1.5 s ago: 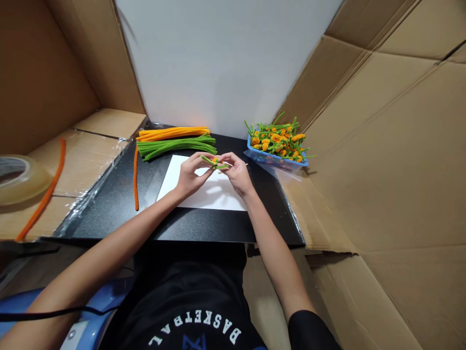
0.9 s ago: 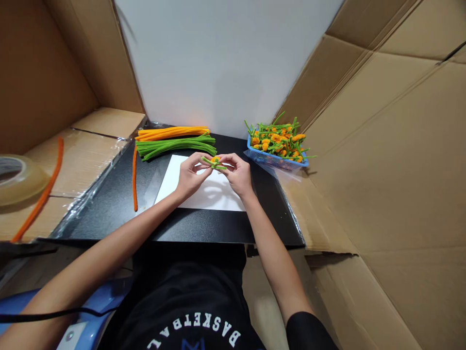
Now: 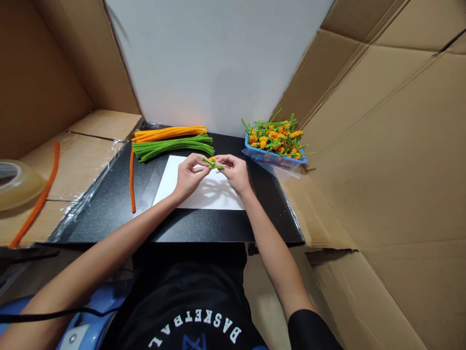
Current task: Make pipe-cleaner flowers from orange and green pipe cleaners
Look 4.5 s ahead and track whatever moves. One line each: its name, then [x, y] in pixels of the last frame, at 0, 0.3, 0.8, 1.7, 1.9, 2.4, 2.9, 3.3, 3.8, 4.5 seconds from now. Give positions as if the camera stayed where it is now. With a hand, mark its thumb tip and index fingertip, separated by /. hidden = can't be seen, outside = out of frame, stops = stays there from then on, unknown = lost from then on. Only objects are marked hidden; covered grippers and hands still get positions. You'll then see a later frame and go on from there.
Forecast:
left hand: [214, 168]/[207, 167] [214, 169]/[209, 167] [214, 169]/[212, 166] [213, 168]/[213, 167] [213, 168]/[212, 165] [212, 167]/[211, 165] [211, 162]/[207, 167] [211, 164]/[206, 171] [212, 159]/[209, 164] [211, 158]/[210, 161]

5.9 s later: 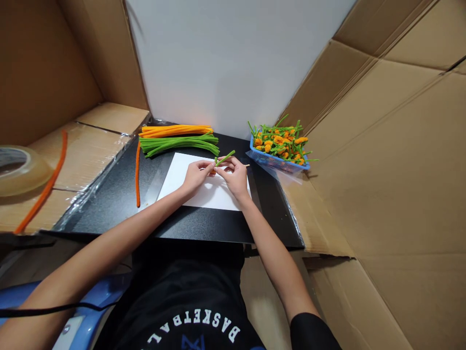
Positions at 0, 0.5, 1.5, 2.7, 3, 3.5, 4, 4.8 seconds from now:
orange and green pipe-cleaner flower: [221, 161] [220, 162] [216, 168] [218, 170] [219, 170] [216, 170] [220, 177] [215, 168]
right hand: [214, 166]/[219, 160] [217, 163]/[223, 160] [219, 164]/[218, 167] [215, 168]/[216, 169] [216, 169]/[217, 171] [214, 170]/[215, 172] stops

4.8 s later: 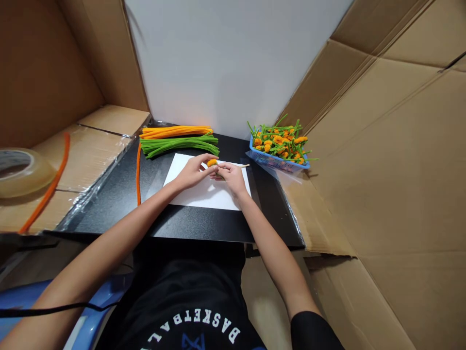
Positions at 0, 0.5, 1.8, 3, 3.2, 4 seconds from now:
left hand: [218, 166]/[219, 161] [214, 155]/[212, 170] [212, 167]/[213, 165] [214, 163]/[213, 168] [214, 166]/[213, 167] [210, 176]/[213, 172]
right hand: [214, 167]/[214, 169] [208, 172]/[209, 175] [213, 170]/[212, 172] [215, 167]/[213, 172] [209, 175]/[210, 177] [214, 178]/[211, 182]

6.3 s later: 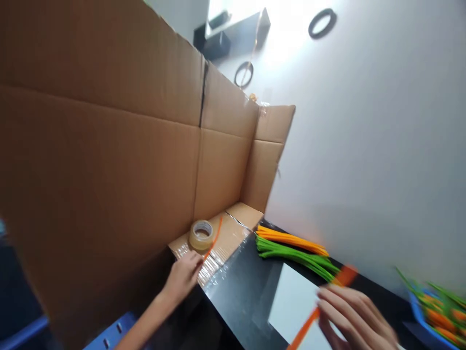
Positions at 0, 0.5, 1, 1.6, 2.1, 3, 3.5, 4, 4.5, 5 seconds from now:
dark orange pipe cleaner: [309, 322] [351, 345] outside outside outside outside outside outside outside outside
dark orange pipe cleaner: [210, 250] [269, 274] [289, 269] [270, 276] [274, 287] [281, 293] [279, 291] [270, 295] [273, 299] [272, 298]
left hand: [202, 262]/[204, 265] [256, 252]/[258, 250] [348, 311]/[355, 312] [327, 290]/[324, 291] [337, 303]/[330, 291] [350, 315]/[342, 306] [347, 316]/[344, 314] [339, 313]/[338, 318] [345, 319]/[342, 309] [341, 316]/[340, 307]

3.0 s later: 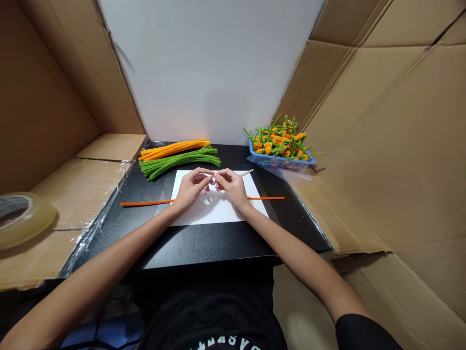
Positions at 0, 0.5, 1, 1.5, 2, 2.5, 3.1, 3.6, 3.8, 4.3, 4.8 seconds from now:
dark orange pipe cleaner: [249, 198] [250, 199] [249, 202] [252, 205] [252, 207] [257, 206] [259, 204] [258, 197] [256, 196] [256, 198] [257, 200]
dark orange pipe cleaner: [166, 202] [164, 202] [160, 210] [162, 212] [161, 212] [163, 213] [163, 213] [164, 216] [163, 220] [162, 219] [164, 206]
left hand: [215, 178]/[213, 175] [214, 180]/[214, 180] [212, 181]/[214, 184] [215, 182]/[214, 177] [213, 182]/[212, 177] [212, 183]/[217, 177] [214, 184]/[218, 181] [216, 186]/[218, 179] [215, 185]/[218, 181] [215, 186]/[217, 182] [215, 185]/[213, 185]
right hand: [214, 174]/[215, 177] [214, 174]/[215, 180] [216, 173]/[215, 181] [213, 176]/[216, 181] [212, 179]/[211, 179] [213, 181]/[213, 179] [216, 183]/[215, 182] [217, 180]/[215, 182] [218, 181]/[215, 183] [218, 183]/[215, 183] [215, 185]/[215, 185]

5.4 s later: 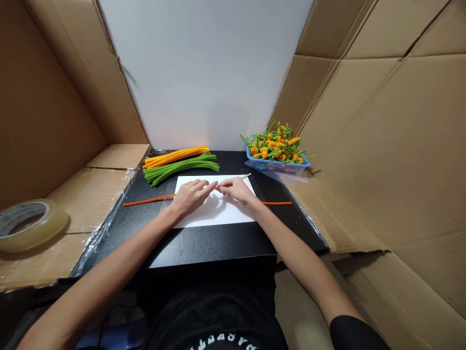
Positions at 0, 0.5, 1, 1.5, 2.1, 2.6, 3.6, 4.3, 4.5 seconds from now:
dark orange pipe cleaner: [256, 202] [256, 201] [255, 201] [255, 199] [255, 201] [257, 206] [260, 208] [234, 187] [243, 190]
dark orange pipe cleaner: [169, 196] [168, 198] [165, 204] [166, 204] [165, 205] [165, 204] [160, 201] [169, 201] [163, 195]
left hand: [208, 189]/[216, 185] [210, 190]/[214, 191] [211, 191]/[207, 194] [213, 192]/[212, 190] [212, 193]/[207, 196] [211, 194]/[207, 198] [207, 193]/[212, 195] [208, 199]/[205, 204] [208, 188]/[209, 192]
right hand: [216, 189]/[216, 191] [216, 191]/[216, 193] [215, 191]/[214, 192] [217, 191]/[214, 192] [215, 193]/[214, 194] [217, 195]/[216, 196] [216, 193]/[216, 194] [210, 195]/[207, 198] [213, 189]/[212, 191]

